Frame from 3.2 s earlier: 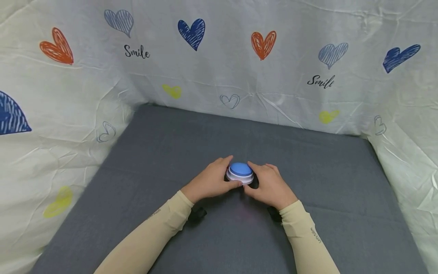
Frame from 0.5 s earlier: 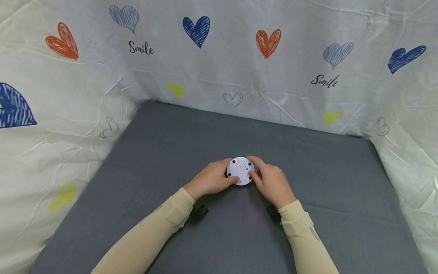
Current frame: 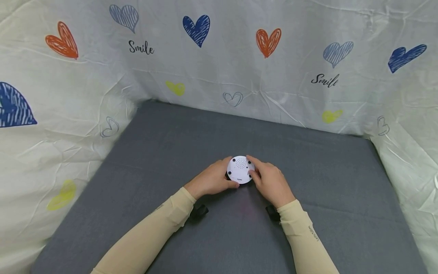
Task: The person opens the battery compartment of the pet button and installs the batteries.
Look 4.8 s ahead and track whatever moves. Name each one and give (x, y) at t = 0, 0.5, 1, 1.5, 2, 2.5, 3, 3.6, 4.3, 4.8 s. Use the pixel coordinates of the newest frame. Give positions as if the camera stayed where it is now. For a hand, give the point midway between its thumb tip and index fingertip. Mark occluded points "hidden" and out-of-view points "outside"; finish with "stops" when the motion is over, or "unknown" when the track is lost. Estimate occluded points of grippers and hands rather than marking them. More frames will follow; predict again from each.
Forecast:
white battery cover: (240, 174) (241, 173) (240, 172) (240, 172) (240, 173) (241, 173) (240, 173) (239, 170) (284, 182) hidden
right hand: (234, 164) (235, 163) (234, 162) (228, 168) (227, 169) (227, 170) (226, 172) (230, 172) (269, 184) (263, 177)

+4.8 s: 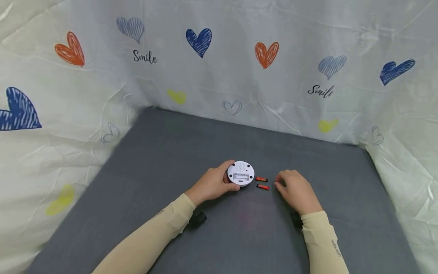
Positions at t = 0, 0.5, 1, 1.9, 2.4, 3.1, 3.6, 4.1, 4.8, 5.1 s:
red and black battery: (261, 179) (261, 179) (256, 174) (241, 177) stops
right hand: (261, 183) (249, 179) (244, 174) (231, 177) (237, 169) (237, 173) (236, 174) (235, 176) (233, 174) (244, 171)

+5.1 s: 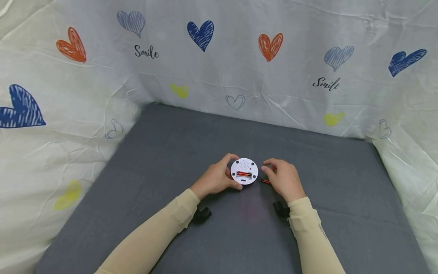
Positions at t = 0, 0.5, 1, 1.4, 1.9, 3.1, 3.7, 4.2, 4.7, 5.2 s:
red and black battery: (266, 182) (264, 182) (265, 169) (244, 173) (242, 176) (248, 177) stops
right hand: (247, 166) (249, 179) (249, 169) (228, 172) (225, 175) (235, 167) (236, 169) (237, 168) (266, 181) (276, 187)

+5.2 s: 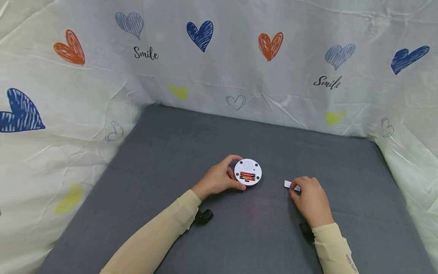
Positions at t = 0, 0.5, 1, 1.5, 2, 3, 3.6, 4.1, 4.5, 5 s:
white battery cover: (292, 186) (290, 183) (264, 176) (247, 176) (245, 175) (246, 174) (248, 176) stops
right hand: (277, 188) (276, 186) (254, 180) (237, 181) (235, 179) (236, 178) (241, 167) stops

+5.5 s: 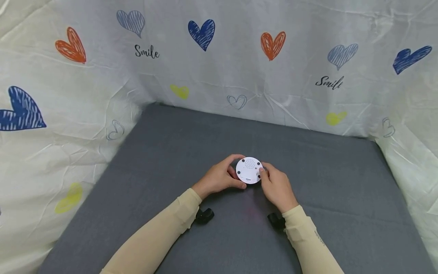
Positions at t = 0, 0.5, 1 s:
left hand: (232, 171) (233, 158) (231, 163)

